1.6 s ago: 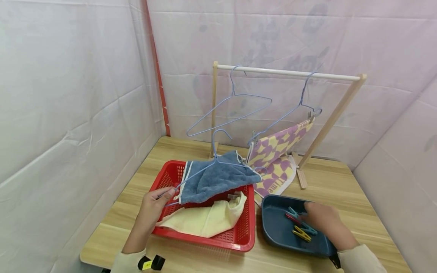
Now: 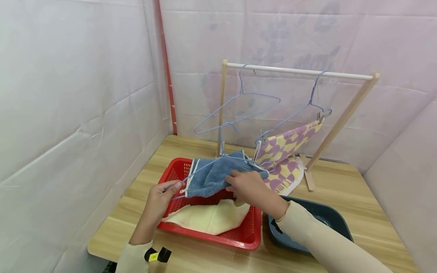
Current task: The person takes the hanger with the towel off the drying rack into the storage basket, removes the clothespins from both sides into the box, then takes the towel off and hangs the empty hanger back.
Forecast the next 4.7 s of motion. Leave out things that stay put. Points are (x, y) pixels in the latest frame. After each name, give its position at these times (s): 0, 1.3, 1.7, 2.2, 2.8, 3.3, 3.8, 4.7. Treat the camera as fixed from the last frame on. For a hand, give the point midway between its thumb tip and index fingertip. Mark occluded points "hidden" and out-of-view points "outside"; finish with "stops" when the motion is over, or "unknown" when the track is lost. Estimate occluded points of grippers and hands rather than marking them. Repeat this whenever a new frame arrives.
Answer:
blue towel with white trim: (218, 175) (220, 175) (220, 181) (218, 187) (218, 192) (214, 192) stops
blue wire hanger: (221, 166) (217, 162) (218, 160) stops
left hand: (186, 184) (182, 181) (180, 178) (179, 177) (179, 177) (181, 179) (182, 179) (178, 178)
right hand: (235, 190) (230, 196) (226, 210) (225, 223) (230, 232) (223, 200) (228, 183) (221, 207)

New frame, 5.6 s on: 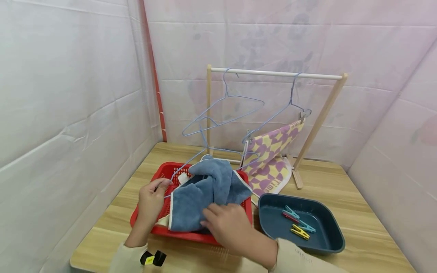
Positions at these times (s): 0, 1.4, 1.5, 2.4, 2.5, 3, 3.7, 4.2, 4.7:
blue towel with white trim: (207, 193) (203, 198) (202, 198) (205, 201) (204, 203) stops
blue wire hanger: (208, 161) (206, 158) (205, 157) (200, 151) (199, 150) (198, 152) (200, 157) (200, 144) (201, 126)
left hand: (174, 182) (170, 180) (170, 180) (163, 176) (162, 175) (160, 177) (161, 180) (161, 169) (163, 152)
right hand: (209, 219) (231, 202) (232, 205) (231, 231) (230, 231) (226, 229) (228, 229) (230, 230) (246, 215)

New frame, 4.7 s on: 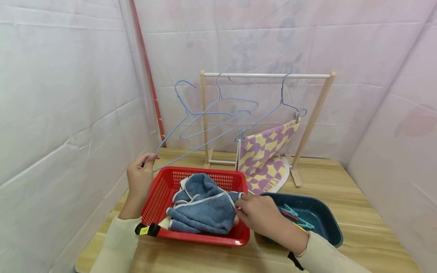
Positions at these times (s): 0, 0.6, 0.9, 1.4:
blue wire hanger: (196, 130) (202, 128) (207, 126) (214, 121)
left hand: (160, 156) (167, 148) (173, 146) (185, 139)
right hand: (243, 214) (273, 161) (288, 139) (311, 99)

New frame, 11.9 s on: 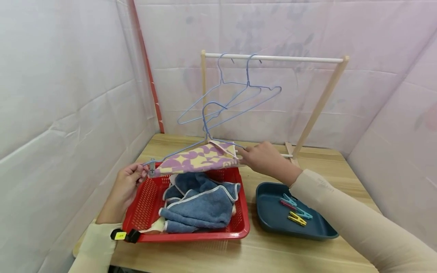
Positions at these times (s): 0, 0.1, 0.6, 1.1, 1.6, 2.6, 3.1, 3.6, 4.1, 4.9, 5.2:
blue wire hanger: hidden (205, 150) (205, 150) (212, 149) (213, 148) (211, 143) (211, 142) (211, 142) (212, 143) stops
purple and yellow patterned towel: hidden (201, 159) (202, 159) (208, 158) (209, 158) (208, 157) (207, 157) (207, 157) (208, 157) (213, 154) (213, 154)
gray clothespin: hidden (241, 155) (244, 161) (251, 161) (252, 161) (268, 168) (279, 200) (277, 209) (266, 207) hidden hidden
gray-blue clothespin: hidden (152, 168) (152, 168) (161, 164) stops

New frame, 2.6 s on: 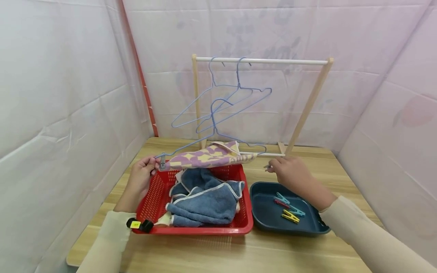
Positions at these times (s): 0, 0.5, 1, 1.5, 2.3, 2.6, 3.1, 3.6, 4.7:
gray clothespin: (268, 167) (280, 200) (277, 208) (267, 207) hidden hidden hidden hidden hidden
gray-blue clothespin: (163, 162) (162, 162) (163, 163) (163, 161) (164, 162) (165, 162) (167, 165) (167, 167) (171, 174)
right hand: (278, 170) (287, 202) (285, 210) (259, 186) (182, 160) (173, 158) (172, 157) (176, 164) (177, 177)

